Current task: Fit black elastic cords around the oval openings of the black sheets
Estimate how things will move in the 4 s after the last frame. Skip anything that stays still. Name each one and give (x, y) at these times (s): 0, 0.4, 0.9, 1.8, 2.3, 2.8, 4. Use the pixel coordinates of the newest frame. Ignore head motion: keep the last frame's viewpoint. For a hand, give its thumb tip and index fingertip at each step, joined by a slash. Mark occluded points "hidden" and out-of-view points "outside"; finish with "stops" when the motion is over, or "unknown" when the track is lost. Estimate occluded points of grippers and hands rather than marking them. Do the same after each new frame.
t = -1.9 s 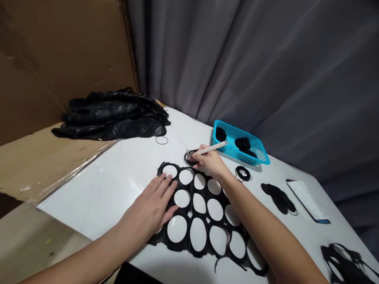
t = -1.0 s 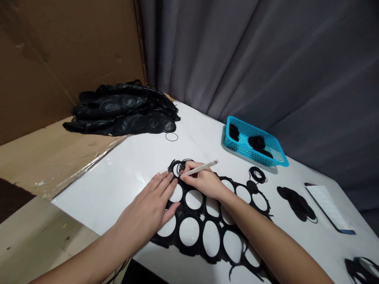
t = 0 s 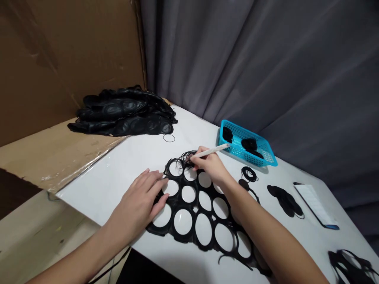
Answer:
white pen-shaped tool: (210, 151) (195, 174) (207, 170) (200, 179) (191, 187) (190, 191) (212, 184)
bunch of black elastic loops: (188, 159) (174, 186) (181, 177) (177, 188) (172, 185) (171, 185) (193, 187)
left hand: (168, 195)/(170, 184) (164, 219)/(168, 201) (169, 183)/(174, 166) (178, 182)/(184, 162) (164, 225)/(170, 213) (164, 225)/(169, 212) (182, 254)/(192, 246)
right hand: (191, 158)/(198, 160) (175, 187)/(183, 187) (185, 182)/(198, 181) (186, 197)/(194, 189) (173, 196)/(179, 199) (171, 198)/(177, 204) (196, 190)/(201, 195)

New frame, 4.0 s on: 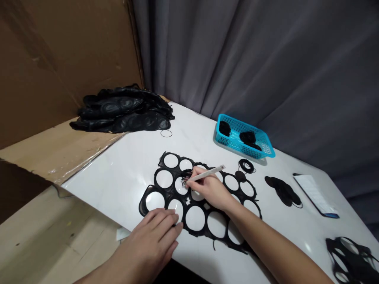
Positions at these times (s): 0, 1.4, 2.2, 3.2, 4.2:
white pen-shaped tool: (205, 174) (203, 185) (229, 155) (198, 216) (177, 202)
bunch of black elastic loops: (187, 177) (180, 184) (216, 153) (179, 212) (147, 214)
left hand: (175, 236)/(185, 230) (172, 215)/(179, 196) (169, 213)/(177, 196) (163, 253)/(173, 232) (149, 252)/(157, 232)
right hand: (190, 180)/(195, 184) (184, 192)/(189, 196) (215, 153)/(219, 159) (179, 223)/(184, 231) (155, 218)/(165, 218)

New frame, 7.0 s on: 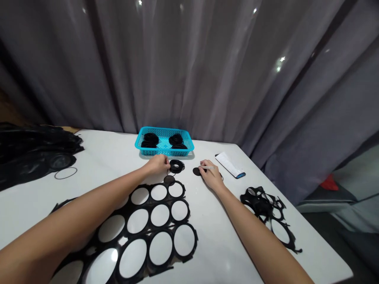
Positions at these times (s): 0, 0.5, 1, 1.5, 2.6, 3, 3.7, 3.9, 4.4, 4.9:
white pen-shaped tool: (207, 167) (212, 168) (197, 179) (190, 185) (215, 167) (202, 197) (199, 223) (194, 223) (220, 186) (197, 205)
bunch of black elastic loops: hidden hidden hidden hidden (205, 163) (184, 209) (180, 212) (183, 210) (198, 194) (176, 220)
left hand: (171, 166)/(169, 162) (170, 162)/(169, 157) (168, 215)/(176, 204) (169, 228)/(177, 210) (169, 228)/(178, 211) (170, 251)/(180, 227) (169, 258)/(182, 230) (168, 258)/(182, 233) (163, 245)/(171, 224) (156, 258)/(163, 220)
right hand: (202, 167)/(203, 170) (207, 166)/(207, 170) (182, 185)/(185, 186) (177, 194)/(180, 197) (207, 167)/(207, 169) (187, 206)/(193, 206) (183, 228)/(182, 231) (194, 212)/(189, 210) (199, 193)/(211, 195) (178, 217)/(189, 215)

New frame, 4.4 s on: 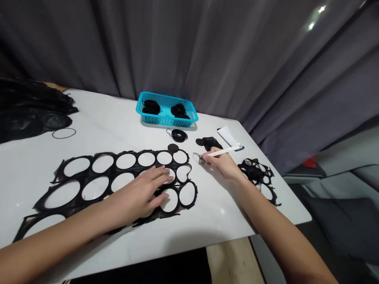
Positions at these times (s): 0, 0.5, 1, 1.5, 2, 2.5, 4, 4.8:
white pen-shaped tool: (222, 151) (202, 165) (195, 169) (184, 178) (185, 180) (199, 141) (183, 130) (160, 159)
bunch of black elastic loops: (200, 159) (182, 176) (171, 178) (166, 175) (165, 176) (182, 150) (166, 139) (143, 163)
left hand: (168, 196)/(174, 181) (164, 204)/(169, 177) (164, 168)/(168, 154) (155, 213)/(164, 191) (157, 213)/(164, 191) (155, 211)/(164, 192) (154, 199)/(159, 180) (144, 202)/(149, 186)
right hand: (201, 157)/(212, 160) (185, 174)/(193, 173) (179, 182)/(190, 177) (166, 185)/(173, 188) (166, 187)/(172, 191) (184, 146)/(190, 149) (170, 137)/(176, 138) (144, 171)/(152, 169)

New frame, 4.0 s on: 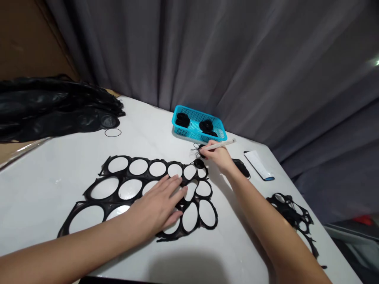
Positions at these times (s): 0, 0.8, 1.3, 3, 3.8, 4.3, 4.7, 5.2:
white pen-shaped tool: (216, 146) (192, 171) (185, 187) (224, 152) (194, 194) (194, 196) (194, 197) (212, 160)
bunch of black elastic loops: (197, 151) (175, 170) (174, 170) (200, 155) (177, 191) (176, 192) (177, 192) (202, 165)
left hand: (179, 209)/(186, 192) (169, 209)/(175, 194) (169, 209)/(177, 195) (171, 170)/(177, 166) (160, 226)/(172, 206) stops
right hand: (201, 150)/(207, 152) (175, 179)/(182, 179) (180, 173)/(181, 178) (203, 150)/(211, 152) (174, 201)/(179, 204) (174, 202)/(180, 206) (174, 202)/(181, 205) (207, 162)/(206, 167)

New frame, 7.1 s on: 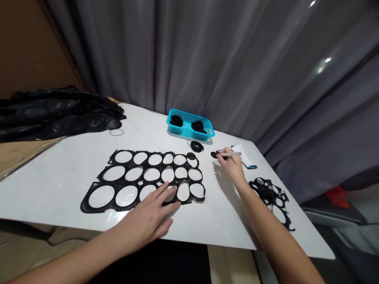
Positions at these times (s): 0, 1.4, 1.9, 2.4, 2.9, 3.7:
white pen-shaped tool: (229, 155) (194, 177) (200, 159) (196, 171) (170, 183) (166, 202)
bunch of black elastic loops: (217, 156) (184, 169) (179, 172) (177, 176) (159, 179) (156, 186)
left hand: (168, 217)/(181, 208) (155, 222)/(166, 210) (168, 183)/(175, 164) (174, 171)/(182, 154) (134, 223)/(146, 211) (129, 229)/(145, 214)
right hand: (215, 156)/(220, 160) (189, 177)/(189, 178) (184, 165)/(192, 167) (185, 182)/(191, 180) (150, 192)/(159, 194) (147, 208)/(152, 213)

